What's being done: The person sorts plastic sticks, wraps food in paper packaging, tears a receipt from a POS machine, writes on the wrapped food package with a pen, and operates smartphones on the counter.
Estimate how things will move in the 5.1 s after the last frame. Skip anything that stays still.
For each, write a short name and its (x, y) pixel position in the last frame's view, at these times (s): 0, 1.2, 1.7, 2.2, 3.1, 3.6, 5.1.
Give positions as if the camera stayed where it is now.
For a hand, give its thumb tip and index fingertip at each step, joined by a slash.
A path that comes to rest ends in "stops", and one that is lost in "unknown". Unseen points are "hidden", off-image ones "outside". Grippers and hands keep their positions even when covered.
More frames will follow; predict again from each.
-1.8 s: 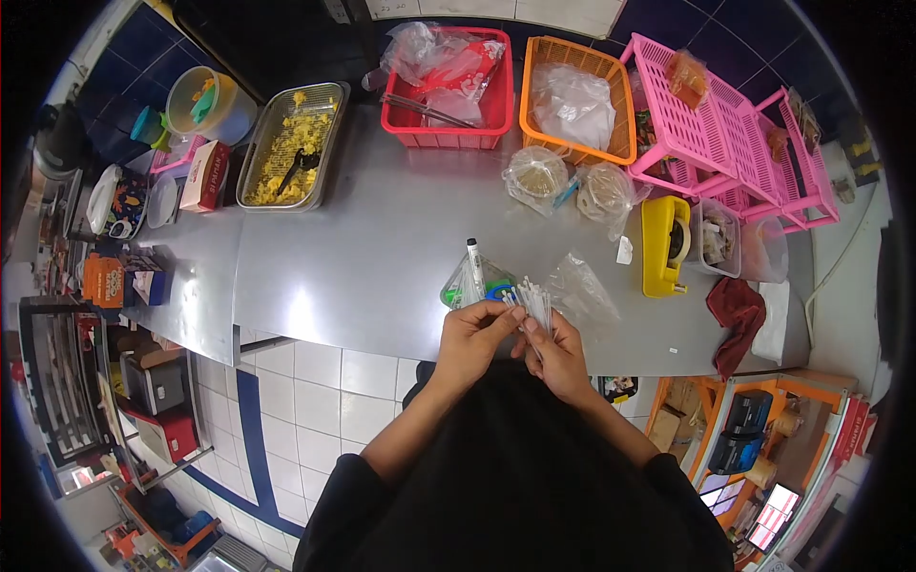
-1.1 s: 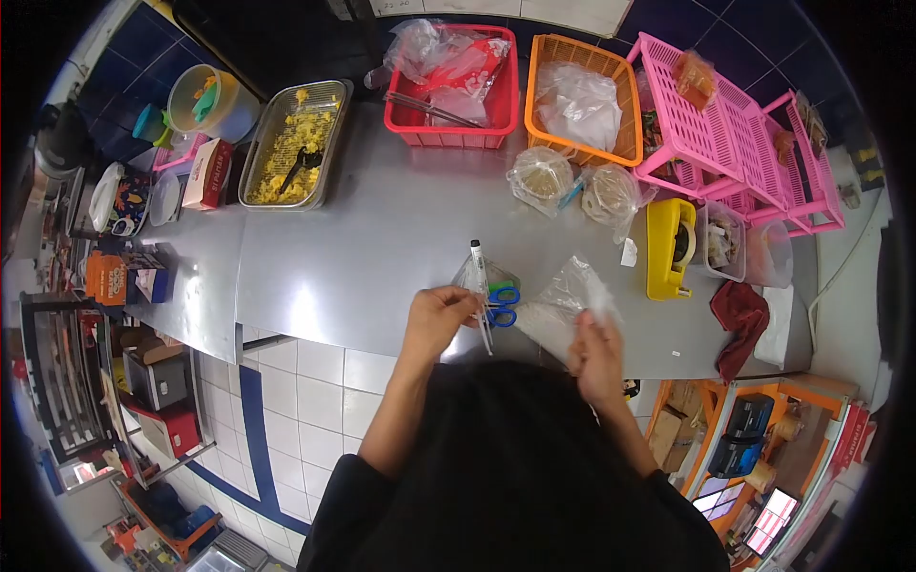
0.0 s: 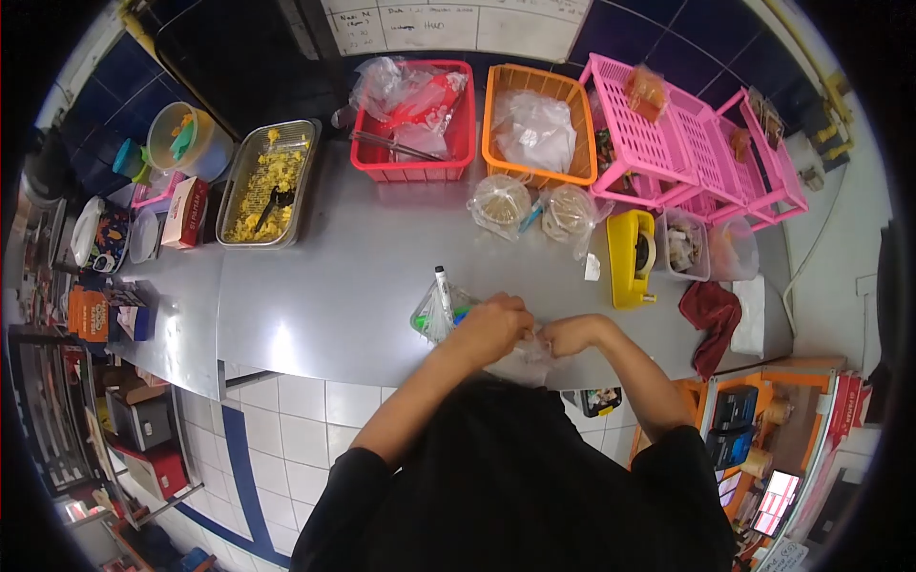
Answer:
bundle of white plastic sticks: (521, 368) (547, 360) (542, 350) (563, 356) (565, 367) (583, 364) (605, 400)
clear plastic bag: (524, 360) (552, 349) (550, 345) (574, 351) (575, 365) (594, 363) (618, 399)
left hand: (523, 335)/(523, 328) (535, 352)/(534, 346) (526, 337)/(522, 334) (542, 360)/(541, 329) (565, 372)/(560, 366) (564, 357)/(573, 343) (588, 407)/(587, 385)
right hand: (552, 355)/(548, 352) (568, 363)/(563, 336) (568, 382)/(569, 379) (592, 381)/(599, 358) (604, 377)/(603, 368) (621, 395)/(629, 395) (620, 424)/(621, 399)

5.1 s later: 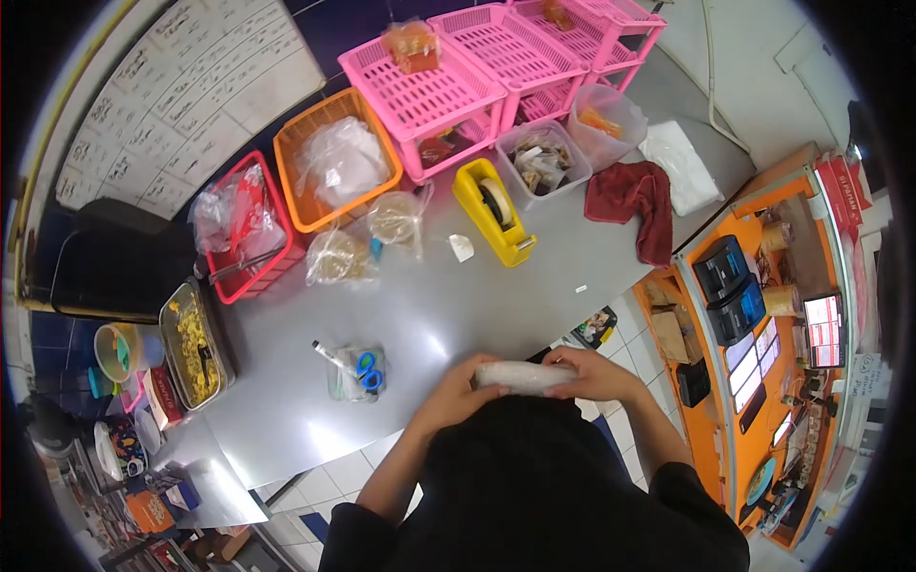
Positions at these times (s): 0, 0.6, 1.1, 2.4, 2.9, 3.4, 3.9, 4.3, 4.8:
bundle of white plastic sticks: (524, 378) (535, 322) (521, 294) (558, 346) (560, 341) (543, 348) (566, 302) (557, 287) (557, 287)
clear plastic bag: (524, 378) (532, 313) (517, 288) (557, 343) (560, 338) (542, 345) (566, 302) (557, 287) (557, 287)
left hand: (506, 395)/(499, 371) (527, 224)/(519, 236) (564, 308)/(565, 312) (529, 283)/(530, 287) (586, 337)/(601, 347) (591, 347)/(567, 311) (591, 327)/(565, 307) (649, 307)/(645, 279) (710, 306)/(720, 287)
right hand: (550, 395)/(544, 365) (580, 296)/(564, 293) (568, 274)/(554, 255) (594, 322)/(592, 319) (611, 308)/(623, 306) (579, 343)/(575, 335) (662, 346)/(680, 316) (758, 299)/(761, 296) (740, 266)/(743, 247)

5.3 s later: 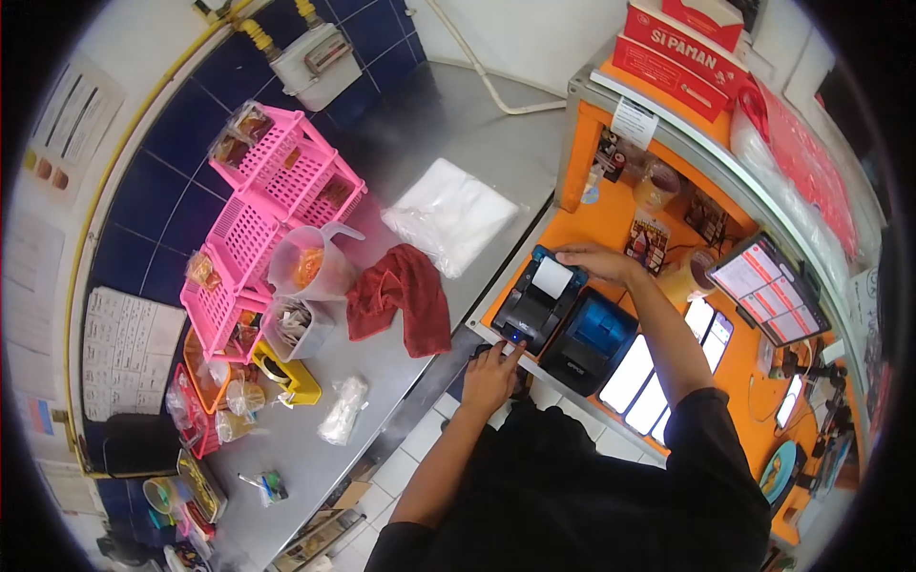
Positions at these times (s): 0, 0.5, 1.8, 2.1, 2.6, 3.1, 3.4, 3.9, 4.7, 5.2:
blue receipt printer lid: (555, 260) (546, 264) (538, 279) (539, 276) (544, 288) stops
small used-up receipt roll: (552, 277) (552, 277) (532, 316) (522, 324) (476, 327) (441, 320) stops
left hand: (514, 370)/(522, 343) (511, 367)/(503, 335) (536, 324)/(524, 313) (525, 328)/(521, 318) (489, 323)/(478, 315) (446, 307)/(439, 307) stops
right hand: (558, 257)/(548, 260) (552, 284)/(536, 265) (545, 324)/(542, 312) (545, 314)/(544, 310) (556, 261)/(551, 265) (654, 153)/(656, 155) (651, 150)/(654, 152) (649, 150)/(652, 151) (649, 145)/(652, 144) (648, 130)/(649, 128)

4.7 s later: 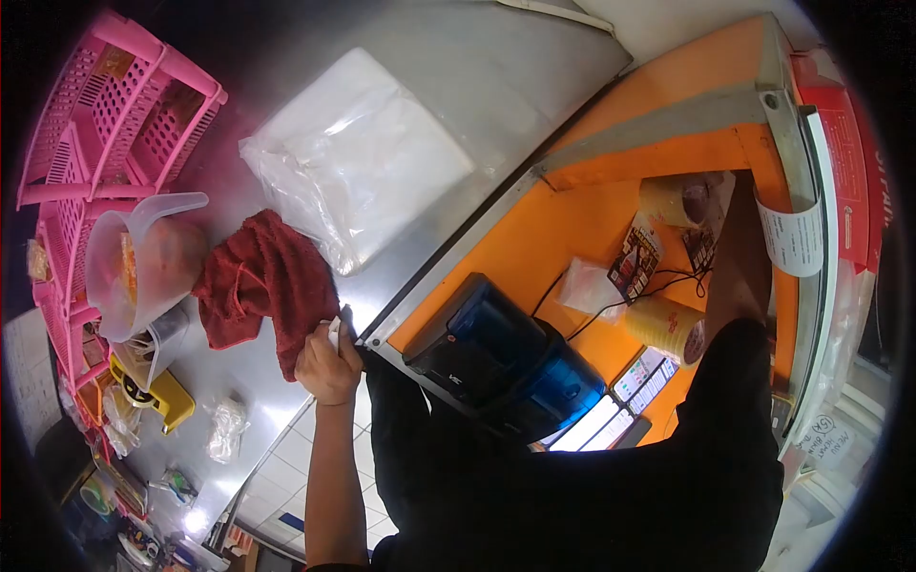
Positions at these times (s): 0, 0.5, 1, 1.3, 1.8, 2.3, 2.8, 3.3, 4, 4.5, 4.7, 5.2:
small used-up receipt roll: (335, 332) (333, 331) (333, 332) (333, 332) (333, 330) (327, 340) (324, 331) (323, 329) (323, 328) (326, 331) (326, 333) (339, 359)
white receipt paper roll: hidden hidden hidden hidden hidden (581, 484) (581, 480) (585, 502) (582, 502) (582, 472) (581, 498) (579, 499)
left hand: (342, 323)/(328, 323) (338, 324)/(326, 323) (341, 324)/(328, 321) (340, 323)/(328, 322) (342, 323)/(328, 325) (350, 334)/(329, 330) (345, 328)/(324, 330) (346, 328)/(325, 328) (345, 327)/(322, 328) (348, 332)/(326, 325) (349, 331)/(326, 330) (350, 352)/(343, 357)
right hand: (686, 131)/(687, 131) (702, 121)/(702, 119) (754, 146)/(749, 136) (758, 159)/(752, 148) (741, 205)/(738, 195) (630, 439)/(641, 426) (590, 452)/(615, 412) (591, 478)/(610, 441) (587, 478)/(602, 441) (586, 447)/(607, 403) (581, 475)/(591, 438) (579, 479)/(588, 441)

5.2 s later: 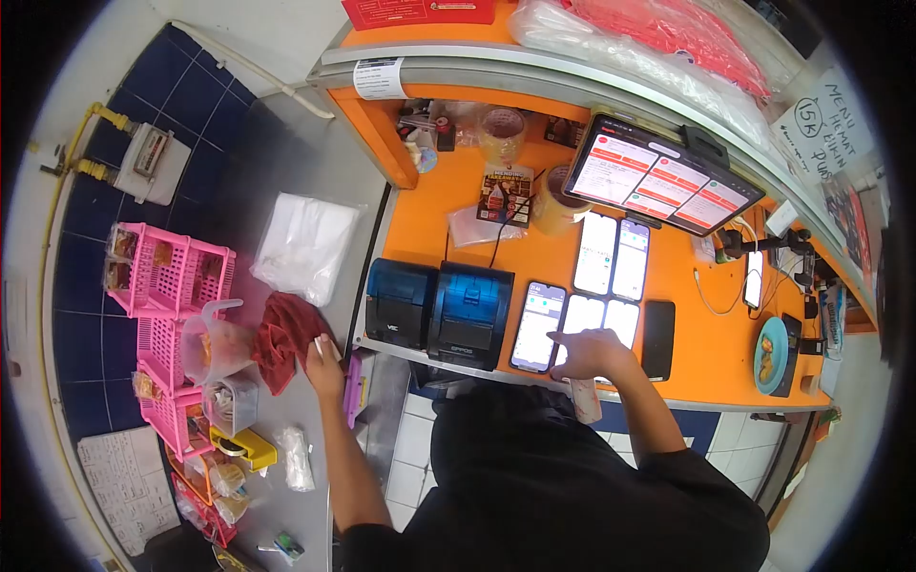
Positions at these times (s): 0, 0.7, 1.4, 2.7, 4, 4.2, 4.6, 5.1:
small used-up receipt roll: (323, 346) (402, 443) (424, 482) (373, 406) (374, 340) (375, 331) (394, 212) (420, 214)
white receipt paper roll: hidden (464, 410) (496, 460) (472, 326) (379, 321) (405, 308) (546, 243) (549, 265)
white receipt paper roll: (585, 402) (438, 436) (472, 487) (416, 393) (399, 359) (425, 350) (424, 237) (426, 236)
clear paper roll wrapper: hidden hidden (522, 450) (496, 313) (460, 217) (474, 165) stops
left hand: (323, 336)/(330, 348) (429, 431)/(414, 424) (456, 498)/(446, 478) (395, 396)/(396, 381) (351, 329)/(383, 325) (393, 310)/(395, 302) (412, 201)/(395, 200) (440, 210)/(426, 209)
right hand: (559, 376)/(558, 340) (440, 404)/(453, 409) (472, 440)/(480, 462) (493, 341)/(470, 314) (458, 196)/(452, 185) (422, 289)/(413, 268) (550, 242)/(540, 241) (554, 265)/(560, 259)

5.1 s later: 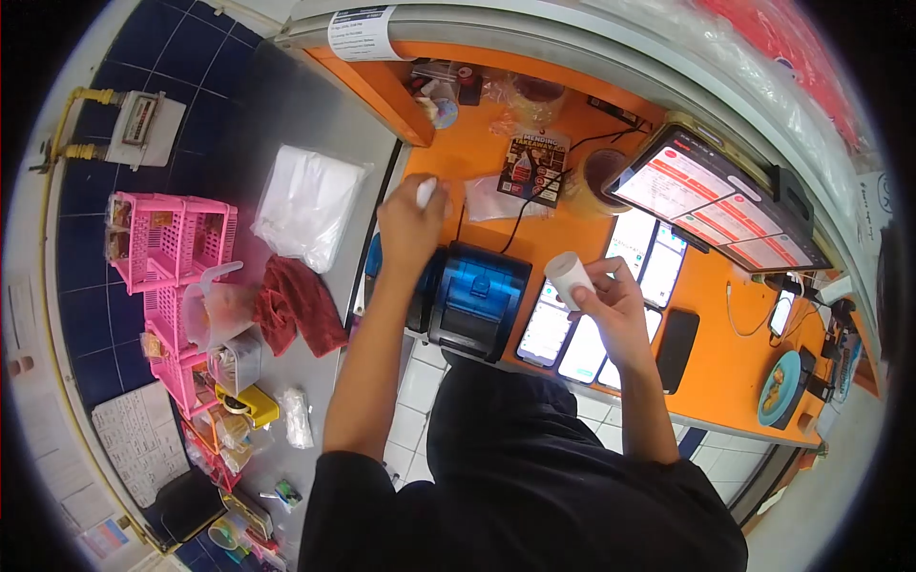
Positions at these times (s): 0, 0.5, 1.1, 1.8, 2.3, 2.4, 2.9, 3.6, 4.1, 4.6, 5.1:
blue receipt printer lid: (378, 257) (378, 257) (378, 257) (378, 257) (378, 257) (378, 257) (378, 257) (381, 266) (398, 229) (399, 227) (395, 259)
small used-up receipt roll: (426, 192) (368, 412) (364, 451) (373, 453) (380, 443) (381, 438) (401, 431) (408, 418) (362, 302) (366, 307) (332, 367)
white receipt paper roll: (571, 280) (396, 404) (377, 435) (374, 426) (379, 420) (381, 419) (417, 431) (429, 413) (378, 293) (389, 266) (355, 331)
left hand: (451, 190)/(436, 184) (367, 411)/(404, 381) (368, 444)/(374, 420) (386, 431)/(353, 418) (392, 424)/(366, 415) (393, 423)/(371, 412) (416, 425)/(408, 419) (428, 425)/(434, 408) (377, 308)/(364, 274) (372, 310)/(377, 302) (339, 365)/(338, 354)
right hand: (577, 286)/(585, 272) (424, 427)/(419, 398) (410, 452)/(391, 428) (401, 429)/(393, 421) (406, 425)/(395, 421) (399, 427)/(391, 425) (416, 425)/(416, 412) (370, 308)/(369, 271) (381, 260)/(382, 233) (395, 246)/(397, 225) (398, 287)/(374, 256)

